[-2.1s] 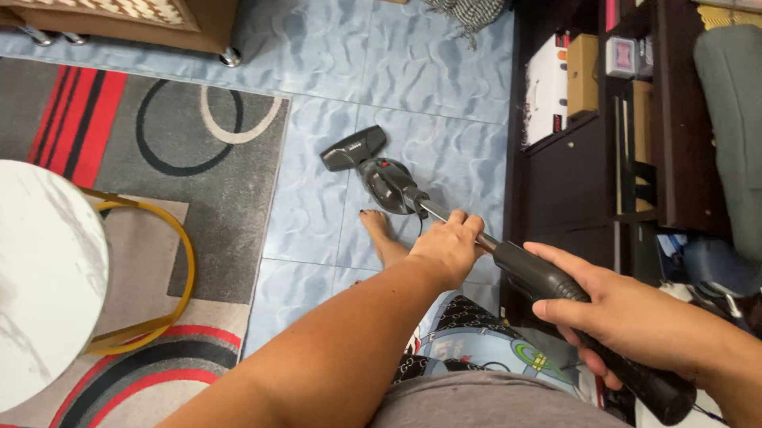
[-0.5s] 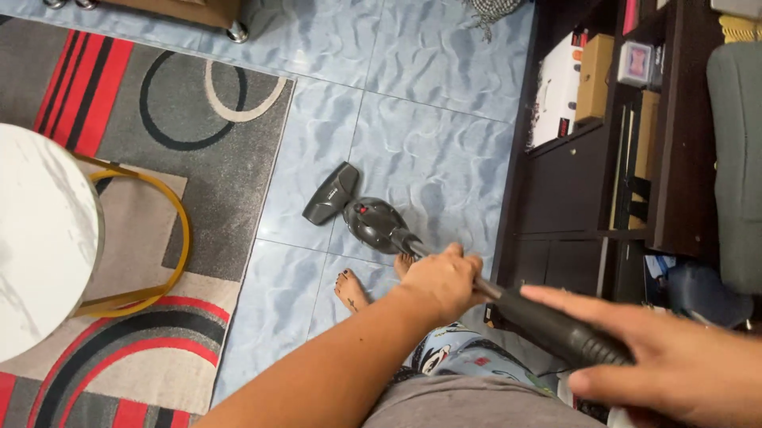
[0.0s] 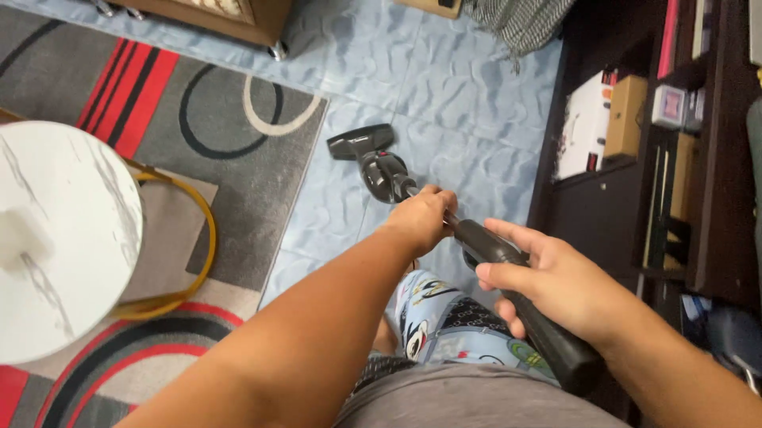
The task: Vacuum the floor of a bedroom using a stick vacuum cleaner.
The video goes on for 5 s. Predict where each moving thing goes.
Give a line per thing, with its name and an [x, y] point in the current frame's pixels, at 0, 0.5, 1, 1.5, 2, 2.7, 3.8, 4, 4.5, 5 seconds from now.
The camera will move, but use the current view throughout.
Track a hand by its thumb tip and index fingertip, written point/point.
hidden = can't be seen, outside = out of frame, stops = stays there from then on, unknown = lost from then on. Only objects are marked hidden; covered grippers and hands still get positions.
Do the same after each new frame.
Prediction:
black stick vacuum cleaner: [407, 190] [377, 52] [448, 109] [394, 65] [431, 146] [359, 178] [384, 199] stops
left hand: [449, 233]/[450, 214] [364, 133]/[367, 100] [339, 94]/[350, 80] [321, 74]/[365, 40] [391, 101]/[411, 90] [390, 154]/[403, 156] [268, 24]/[296, 28] [229, 12]/[259, 15] [267, 48]/[298, 59] [311, 246]/[336, 247]
right hand: [481, 284]/[480, 235] [406, 65]/[418, 53] [451, 128]/[477, 131] outside/[391, 16] [481, 59]/[461, 57] [363, 161]/[369, 166] [260, 189]/[294, 189] [268, 207]/[305, 209] [238, 159]/[284, 164] [339, 307]/[326, 316]

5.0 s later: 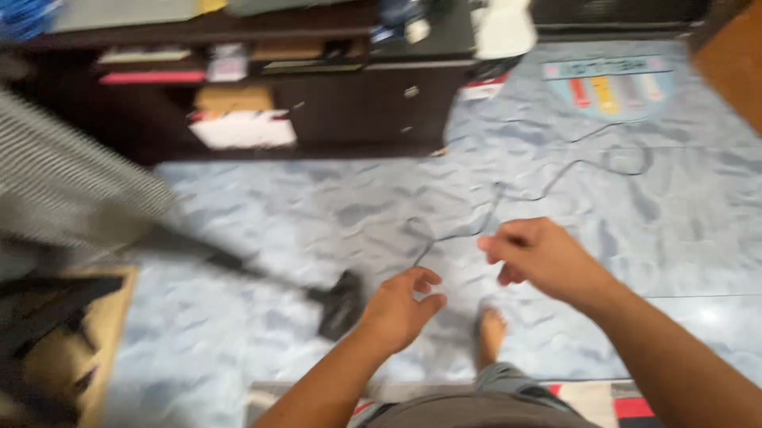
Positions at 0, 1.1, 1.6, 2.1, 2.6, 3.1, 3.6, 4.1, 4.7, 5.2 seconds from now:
black power cord with plug: [506, 194] [506, 194] [506, 194] [506, 194] [553, 78] [561, 61] outside outside [698, 95] [397, 166]
left hand: [439, 297]/[431, 280] outside outside outside/[500, 9] [516, 3]/[509, 15] outside/[525, 9] outside outside outside/[721, 9] [436, 148]/[451, 140]
right hand: [484, 248]/[492, 260] outside outside outside [497, 6]/[497, 8] [537, 49]/[536, 50] outside [560, 41]/[550, 41] [567, 17]/[550, 28] [479, 111]/[481, 118]

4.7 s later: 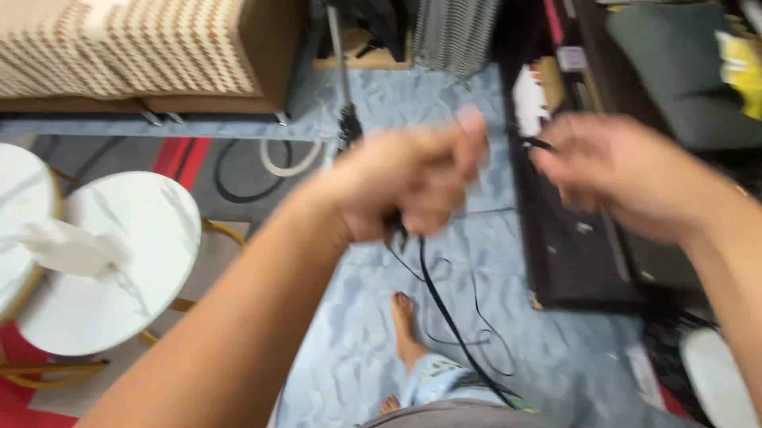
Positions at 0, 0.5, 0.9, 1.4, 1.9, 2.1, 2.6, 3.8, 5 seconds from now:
black power cord with plug: [438, 297] [366, 33] [293, 73] [356, 68] [361, 24] [319, 18] outside outside [322, 35]
left hand: [458, 111]/[443, 160] [372, 44]/[383, 60] outside [346, 20]/[343, 56] outside outside/[300, 29] outside [349, 20]/[354, 39] outside
right hand: [535, 174]/[536, 180] [454, 146]/[460, 168] [509, 177]/[510, 187] [364, 90]/[368, 92] [369, 229]/[365, 238] [313, 64]/[320, 76] [372, 190]/[368, 200] [282, 46]/[294, 62] outside/[353, 4]

